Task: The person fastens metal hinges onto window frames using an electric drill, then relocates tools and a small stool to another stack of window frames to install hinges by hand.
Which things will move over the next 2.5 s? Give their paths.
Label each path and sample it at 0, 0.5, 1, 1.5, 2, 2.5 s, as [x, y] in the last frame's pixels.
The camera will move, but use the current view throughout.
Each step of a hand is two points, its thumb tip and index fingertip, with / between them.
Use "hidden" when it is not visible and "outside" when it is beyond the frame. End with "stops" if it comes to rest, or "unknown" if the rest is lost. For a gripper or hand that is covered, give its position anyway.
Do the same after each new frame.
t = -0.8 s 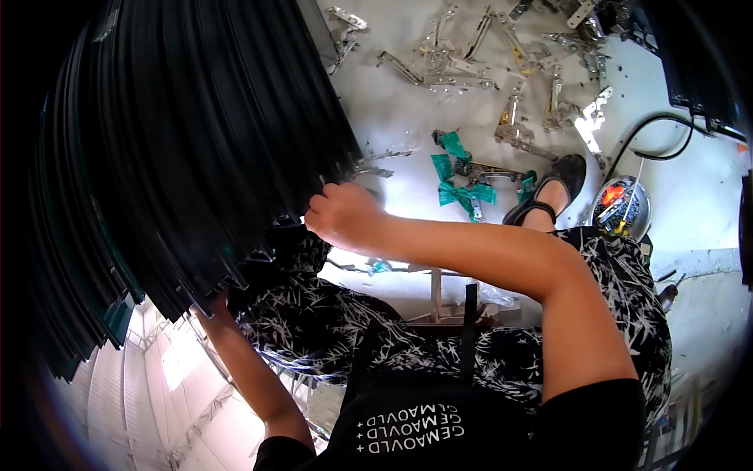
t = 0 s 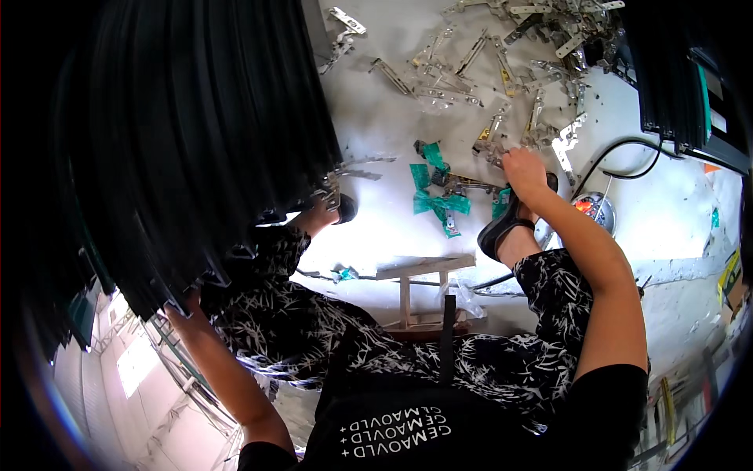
metal friction hinge: [489, 144] [478, 211] [401, 348] [383, 323] [368, 194] [311, 224]
left hand: [149, 274]/[163, 250] [187, 283]/[198, 258] [337, 310]/[361, 288] [368, 306]/[380, 269] [355, 225]/[325, 197] [384, 228]/[376, 208]
right hand: [510, 169]/[512, 164] [504, 190]/[509, 189] [461, 271]/[462, 252] [422, 290]/[415, 283] [411, 189]/[402, 171] [347, 212]/[344, 207]

